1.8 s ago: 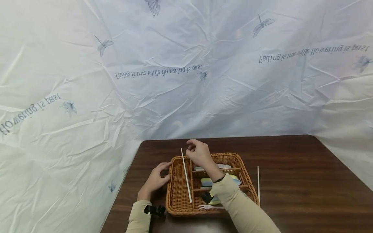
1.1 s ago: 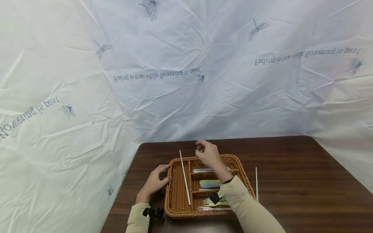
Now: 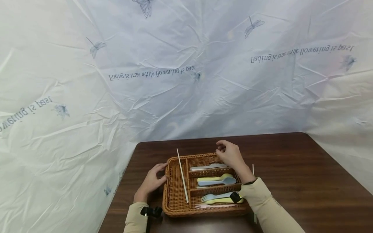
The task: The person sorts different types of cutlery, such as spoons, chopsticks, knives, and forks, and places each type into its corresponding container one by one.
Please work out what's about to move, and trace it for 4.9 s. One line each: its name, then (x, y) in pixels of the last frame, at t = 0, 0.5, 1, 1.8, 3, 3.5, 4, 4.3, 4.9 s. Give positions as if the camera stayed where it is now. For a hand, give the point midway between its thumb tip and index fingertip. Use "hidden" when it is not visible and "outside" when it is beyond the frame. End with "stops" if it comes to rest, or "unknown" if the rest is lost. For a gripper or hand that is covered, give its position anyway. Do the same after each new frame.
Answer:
pale green chopstick: (254, 172) (254, 172) (254, 172) (254, 172) (254, 172) (254, 172) (254, 172) (256, 192) (256, 192)
right hand: (218, 148) (227, 148) (236, 149) (247, 151) (250, 159) (250, 162) (250, 164) (252, 164) (257, 166)

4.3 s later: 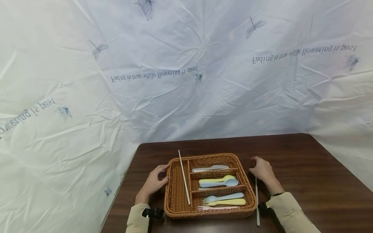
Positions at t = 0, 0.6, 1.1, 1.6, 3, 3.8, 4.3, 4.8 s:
pale green chopstick: (257, 194) (258, 193) (267, 197) (268, 198) (262, 191) (246, 182) (231, 176) (222, 174)
right hand: (254, 166) (259, 167) (257, 168) (257, 169) (250, 148) (235, 141) (221, 140) (213, 139)

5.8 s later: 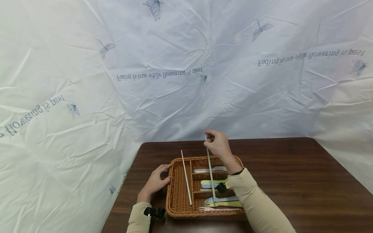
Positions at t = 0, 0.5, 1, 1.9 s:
pale green chopstick: (210, 168) (205, 167) (198, 166) (184, 177)
right hand: (207, 138) (202, 137) (194, 137) (180, 144)

